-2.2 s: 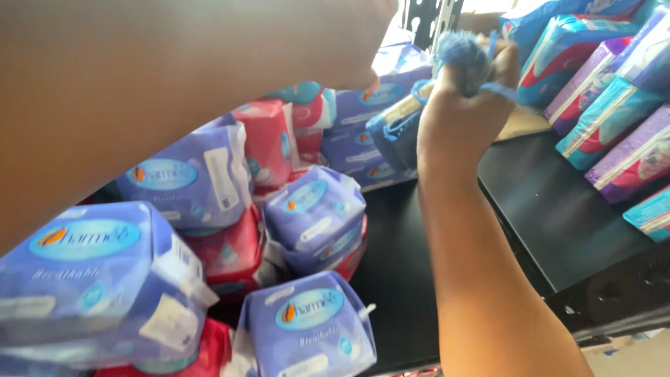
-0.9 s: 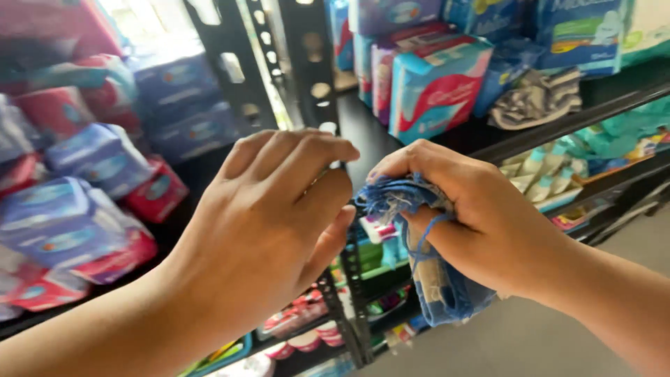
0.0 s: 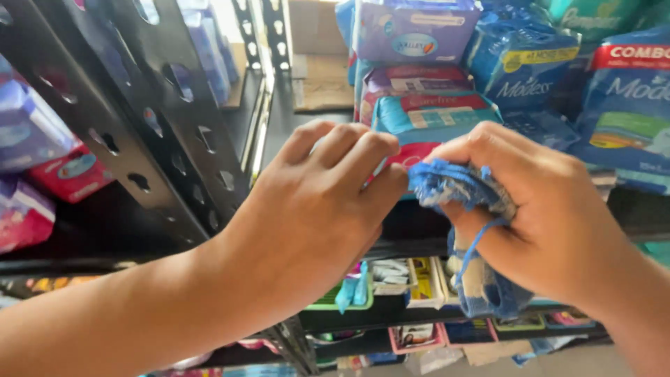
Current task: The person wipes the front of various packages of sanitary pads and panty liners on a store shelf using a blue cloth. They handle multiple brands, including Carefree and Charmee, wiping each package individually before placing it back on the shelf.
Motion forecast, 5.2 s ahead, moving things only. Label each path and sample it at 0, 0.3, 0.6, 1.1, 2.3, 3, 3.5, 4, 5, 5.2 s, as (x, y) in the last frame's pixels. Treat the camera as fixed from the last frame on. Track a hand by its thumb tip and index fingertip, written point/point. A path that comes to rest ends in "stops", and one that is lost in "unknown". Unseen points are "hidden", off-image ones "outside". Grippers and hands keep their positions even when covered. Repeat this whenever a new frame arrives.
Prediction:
blue and beige checked cloth: (473, 230) (520, 166) (509, 99) (468, 10) outside outside outside outside (427, 48) (431, 36)
long purple Charmee pantyliner pack: (414, 31) (414, 31) (414, 31) (414, 31) (413, 24) (375, 72) (373, 48) (371, 19) hidden hidden
left hand: (377, 209)/(393, 175) (437, 169)/(453, 133) (451, 98)/(464, 74) outside (422, 44)/outside (414, 64)/(400, 8) (379, 4)/outside outside (453, 90)/(465, 30) (428, 89)/(426, 24)
right hand: (448, 203)/(441, 160) (488, 144)/(485, 105) (487, 86)/(490, 37) (467, 28)/outside outside (432, 52)/outside (445, 33)/outside (463, 15)/outside (440, 117)/(450, 86) (453, 111)/(452, 69)

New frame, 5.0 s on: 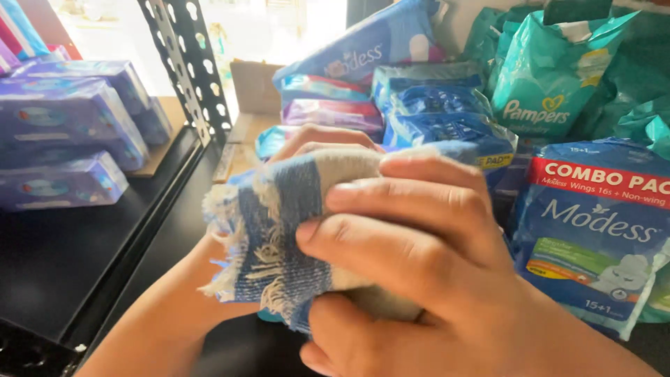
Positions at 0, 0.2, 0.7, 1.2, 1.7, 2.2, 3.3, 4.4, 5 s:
blue and beige checked cloth: (298, 225) (313, 201) (456, 72) (408, 108) (386, 215) hidden (405, 244) hidden hidden
long purple Charmee pantyliner pack: hidden hidden (286, 140) (230, 76) (332, 94) (381, 146) (378, 143) hidden hidden
left hand: (368, 250)/(376, 180) (336, 244)/(330, 162) (312, 153)/(230, 60) (270, 114)/(194, 63) (267, 101)/(230, 39) (321, 142)/(279, 80) (326, 175)/(288, 72) unknown
right hand: (313, 338)/(321, 299) (345, 313)/(337, 257) (398, 160)/(433, 79) (402, 129)/(426, 55) (379, 191)/(422, 87) (344, 154)/(366, 80) (405, 182)/(466, 97) unknown

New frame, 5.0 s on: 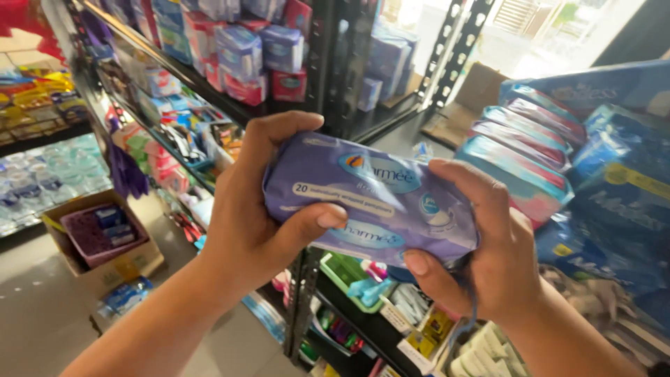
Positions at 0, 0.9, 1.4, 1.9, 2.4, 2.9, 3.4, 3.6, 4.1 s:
blue and beige checked cloth: (466, 281) (220, 98) (266, 1) (275, 56) (301, 41) (315, 75) (335, 83) (332, 96) (324, 108)
long purple Charmee pantyliner pack: (368, 199) (200, 46) (241, 22) (290, 30) (345, 18) (361, 38) (371, 52) (371, 59) (370, 61)
left hand: (346, 217)/(305, 128) (160, 67)/outside (207, 34)/outside (249, 24)/outside (300, 23)/(320, 2) (323, 21)/(338, 20) (327, 30)/(338, 30) (326, 34)/(341, 32) (328, 35)/(341, 35)
right hand: (412, 253)/(448, 167) (231, 89)/(244, 26) (237, 44)/(263, 10) (272, 43)/(298, 40) (312, 13)/(344, 26) (341, 59)/(374, 34) (340, 80)/(372, 58) (335, 94)/(365, 75) (332, 113)/(359, 88)

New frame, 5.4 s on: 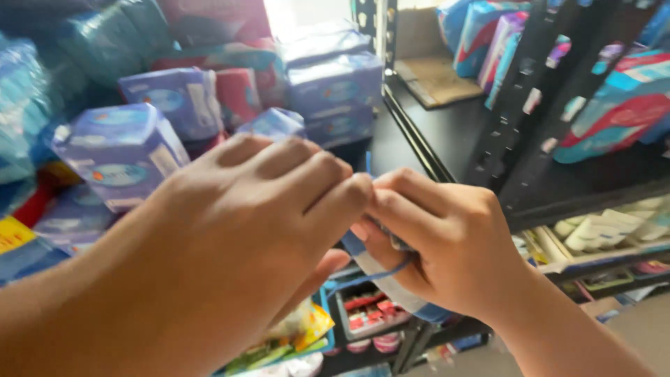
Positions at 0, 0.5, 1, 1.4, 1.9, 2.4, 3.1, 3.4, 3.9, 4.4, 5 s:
blue and beige checked cloth: (393, 272) outside outside outside outside outside outside outside outside outside outside
teal and pink Carefree Breathable pack: (618, 110) (618, 110) (618, 110) (618, 110) (618, 110) (618, 110) (613, 121) (625, 106) (656, 91) (648, 65) (639, 32)
left hand: (329, 271)/(345, 203) outside outside (653, 196)/outside outside outside outside/(632, 52) outside outside outside outside
right hand: (367, 225)/(365, 202) outside outside (650, 175)/(669, 168) outside outside outside outside outside outside outside

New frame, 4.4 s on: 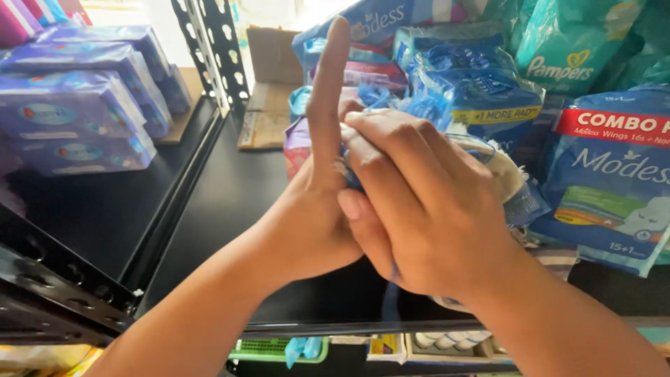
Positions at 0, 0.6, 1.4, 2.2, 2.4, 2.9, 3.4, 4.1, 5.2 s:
blue and beige checked cloth: (492, 173) (410, 66) (469, 103) (562, 143) (491, 162) (527, 210) (436, 210) (502, 137) (537, 158)
teal and pink Carefree Breathable pack: (352, 172) (339, 124) (340, 106) (456, 107) (401, 90) (436, 156) (390, 224) (409, 162) (456, 242)
left hand: (403, 207)/(325, 60) (339, 119)/(245, 50) (232, 108)/(193, 47) (396, 208)/(376, 46) (332, 161)/(222, 33) (387, 172)/(344, 58) (396, 254)/(355, 71) (394, 206)/(357, 99) (412, 253)/(431, 158)
right hand: (359, 176)/(350, 128) (390, 162)/(385, 55) (399, 127)/(455, 37) (538, 114)/(510, 83) (497, 108)/(501, 86) (492, 131)/(454, 81) (381, 252)/(361, 133) (486, 62)/(463, 49) (590, 69)/(518, 88)

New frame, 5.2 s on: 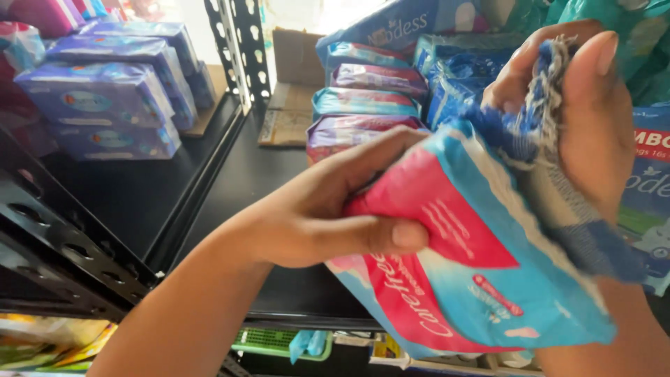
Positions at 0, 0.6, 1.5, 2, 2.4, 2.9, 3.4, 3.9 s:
blue and beige checked cloth: (550, 168) outside (462, 92) (447, 49) (534, 11) (472, 164) hidden hidden
teal and pink Carefree Breathable pack: (466, 246) (426, 126) (366, 55) (348, 124) (382, 107) (373, 96) (404, 129) (401, 156)
left hand: (426, 250)/(445, 162) (322, 153)/(289, 74) (343, 110)/(228, 64) (358, 121)/(247, 21) (344, 103)/(303, 51) (292, 90)/(277, 39) (320, 113)/(301, 54) (322, 121)/(306, 69)
right hand: (606, 82)/(533, 99) (532, 37)/(462, 67) (483, 81)/(429, 47) (440, 112)/(460, 83) (533, 48)/(528, 14) (472, 122)/(449, 64) (449, 163)/(460, 73) (482, 157)/(462, 91)

